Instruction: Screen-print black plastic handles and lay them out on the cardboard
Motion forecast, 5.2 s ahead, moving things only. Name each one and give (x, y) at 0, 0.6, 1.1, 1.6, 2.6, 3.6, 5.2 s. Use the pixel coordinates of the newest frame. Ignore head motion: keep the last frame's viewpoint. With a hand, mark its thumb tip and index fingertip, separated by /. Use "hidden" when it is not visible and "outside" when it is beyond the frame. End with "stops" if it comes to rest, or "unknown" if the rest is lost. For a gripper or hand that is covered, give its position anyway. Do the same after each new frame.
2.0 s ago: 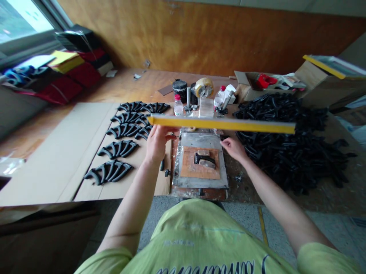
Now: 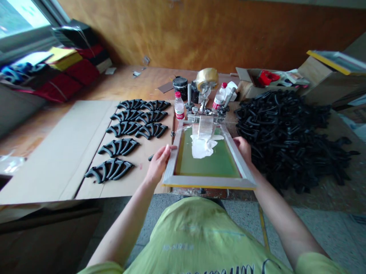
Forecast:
yellow-edged printing screen frame: (206, 155) (202, 155) (202, 156) (218, 115) (219, 102) (206, 153) (212, 135)
ink-covered squeegee: (205, 127) (201, 156) (202, 149) hidden hidden (204, 124) (204, 124)
black plastic handle: hidden hidden hidden (205, 157) (148, 163) hidden hidden
black plastic handle: hidden hidden hidden hidden (251, 152) hidden (146, 171)
left hand: (169, 146)/(176, 146) (179, 161)/(177, 156) (179, 161)/(177, 155) (162, 111)/(173, 113) (154, 163)/(154, 171) (167, 143)/(176, 144) (161, 124)/(172, 125)
right hand: (229, 141)/(227, 140) (208, 162)/(204, 164) (201, 156)/(199, 152) (222, 137)/(224, 139) (249, 158)/(248, 155) unknown

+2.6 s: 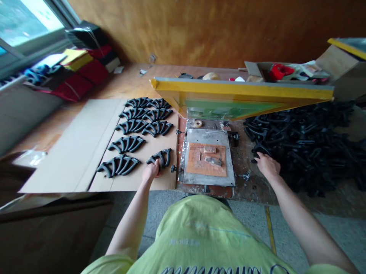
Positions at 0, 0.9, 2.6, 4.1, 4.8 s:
yellow-edged printing screen frame: (226, 99) (211, 151) (218, 133) (225, 97) (208, 155)
black plastic handle: (259, 152) hidden (150, 168) stops
left hand: (159, 160)/(160, 168) (172, 141)/(180, 143) (165, 122)/(176, 123) (165, 141)/(165, 148) (183, 160)/(179, 152)

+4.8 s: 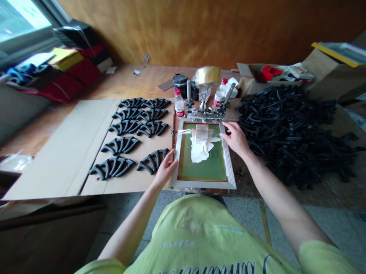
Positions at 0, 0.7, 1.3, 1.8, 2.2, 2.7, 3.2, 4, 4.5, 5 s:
yellow-edged printing screen frame: (203, 154) (202, 153) (205, 150) (215, 97) (215, 97) (215, 97) (215, 97) (215, 97) (215, 97) (206, 147)
ink-covered squeegee: (201, 134) (201, 149) (204, 123) stops
black plastic handle: (165, 154) (165, 154) (165, 154) (165, 154) (165, 154) (165, 154) (163, 156) (165, 145) (164, 142) hidden
black plastic handle: (158, 158) (158, 158) (158, 158) (158, 158) (158, 158) (158, 158) (157, 158) (160, 145) hidden hidden
black plastic handle: (153, 161) (153, 161) (153, 161) (153, 161) (153, 161) (153, 161) (151, 161) (153, 145) hidden hidden
black plastic handle: (145, 167) (145, 167) (145, 167) (145, 167) (145, 167) (145, 167) (145, 165) (146, 148) hidden hidden
black plastic handle: hidden hidden hidden (203, 151) (172, 164) (140, 173) (139, 173) (140, 153) stops
black plastic handle: hidden hidden hidden hidden hidden (251, 147) (230, 146) (202, 153) (206, 154) hidden
left hand: (178, 159)/(175, 151) (179, 162)/(177, 156) (168, 147)/(174, 146) (175, 128)/(182, 128) (174, 162)/(178, 166) (147, 169)/(151, 178) (165, 166)/(156, 162) (163, 153)/(158, 149) (162, 136)/(159, 131) (166, 138)/(174, 139)
right hand: (222, 135)/(221, 126) (208, 154)/(203, 155) (223, 120)/(226, 110) (209, 152)/(210, 154) (212, 156)/(209, 155) (258, 146)/(253, 145) (232, 149)/(228, 145) (205, 155)/(198, 154) (197, 173)/(192, 164) unknown

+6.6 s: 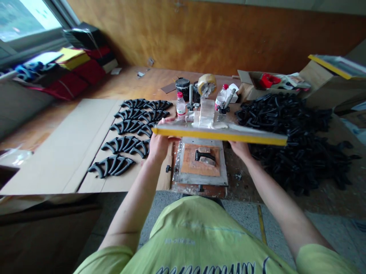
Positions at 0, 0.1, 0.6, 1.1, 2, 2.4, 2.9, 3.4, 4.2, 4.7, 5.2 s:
yellow-edged printing screen frame: (212, 131) (215, 102) (209, 101) (209, 101) (204, 154) (202, 154) (201, 154) (205, 150) (218, 100) stops
ink-covered squeegee: (207, 111) (207, 111) (207, 111) (207, 111) (207, 111) (200, 143) (199, 154) (204, 126) hidden hidden hidden
black plastic handle: (205, 157) (204, 155) (180, 159) (157, 163) (158, 165) stops
black plastic handle: hidden hidden hidden hidden hidden hidden hidden hidden (183, 161) (167, 165) (151, 170)
black plastic handle: hidden hidden hidden hidden hidden hidden hidden hidden hidden (229, 139) (211, 149)
left hand: (166, 119)/(174, 121) (165, 104)/(173, 106) (183, 157)/(185, 164) (162, 168)/(158, 174) (170, 147)/(175, 148) (178, 160)/(177, 156) (178, 160)/(177, 156) (167, 142)/(176, 145) (186, 160)/(189, 166) unknown
right hand: (225, 137)/(225, 139) (210, 154)/(214, 154) (211, 159)/(207, 160) (255, 153)/(251, 153) unknown

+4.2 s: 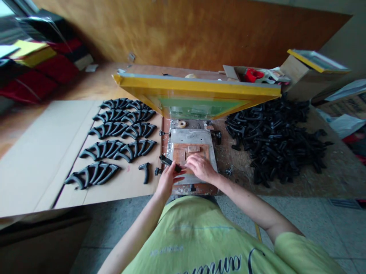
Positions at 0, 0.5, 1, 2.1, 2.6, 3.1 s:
yellow-edged printing screen frame: (194, 97) (194, 97) (194, 97) (190, 154) (190, 154) (196, 140)
ink-covered squeegee: hidden hidden hidden (188, 153) (188, 158) (190, 117)
black plastic handle: (170, 163) (153, 169) (135, 176) stops
black plastic handle: hidden (217, 136) (197, 149) hidden hidden hidden
right hand: (190, 159)/(191, 162) (218, 140)/(221, 135) (209, 151)/(203, 145) (196, 157)/(191, 157) (194, 161)/(189, 161) (222, 119)/(222, 119)

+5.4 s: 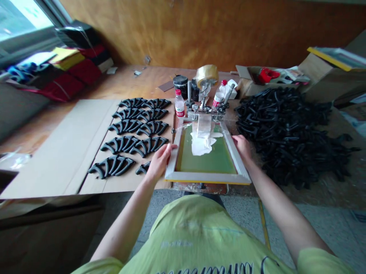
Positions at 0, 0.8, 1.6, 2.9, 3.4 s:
yellow-edged printing screen frame: (205, 151) (203, 152) (214, 123) (217, 95) (217, 95)
ink-covered squeegee: (204, 126) (201, 147) (204, 105) hidden hidden
black plastic handle: hidden hidden hidden (260, 146) (202, 153)
left hand: (171, 144)/(176, 146) (178, 160)/(177, 156) (162, 114)/(174, 117) unknown

